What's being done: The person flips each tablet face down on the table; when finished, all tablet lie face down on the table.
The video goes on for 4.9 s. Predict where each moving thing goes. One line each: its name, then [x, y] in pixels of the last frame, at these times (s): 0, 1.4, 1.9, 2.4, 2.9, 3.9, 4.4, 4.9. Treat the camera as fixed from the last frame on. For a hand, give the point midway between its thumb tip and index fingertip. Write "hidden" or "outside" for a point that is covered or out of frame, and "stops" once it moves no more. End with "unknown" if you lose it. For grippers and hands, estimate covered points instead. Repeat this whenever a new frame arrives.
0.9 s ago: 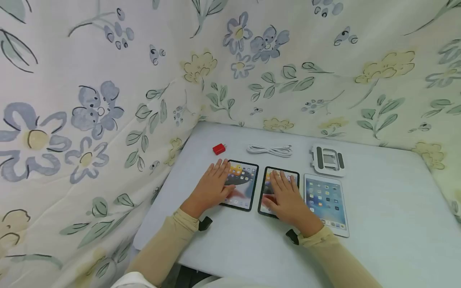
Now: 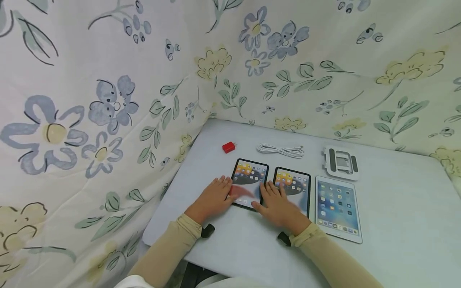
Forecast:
silver tablet with black bezel: [290, 194] [290, 194] [290, 194] [290, 194] [290, 194] [293, 195] [298, 190] [284, 190]
left hand: [233, 189] [225, 181] [232, 179] [255, 183] [273, 191] [277, 198] [300, 190] [269, 185]
right hand: [257, 194] [247, 195] [254, 193] [291, 191] [307, 197] [313, 191] [317, 182] [295, 200]

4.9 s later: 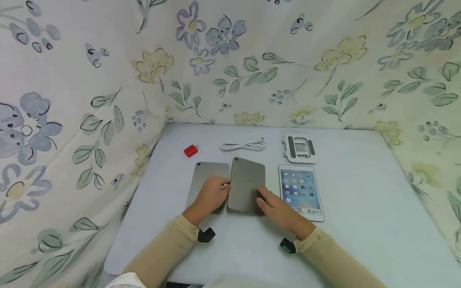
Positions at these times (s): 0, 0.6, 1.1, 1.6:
left hand: [231, 184] [240, 192] [263, 190] [285, 201]
right hand: [257, 194] [263, 195] [285, 193] [314, 195]

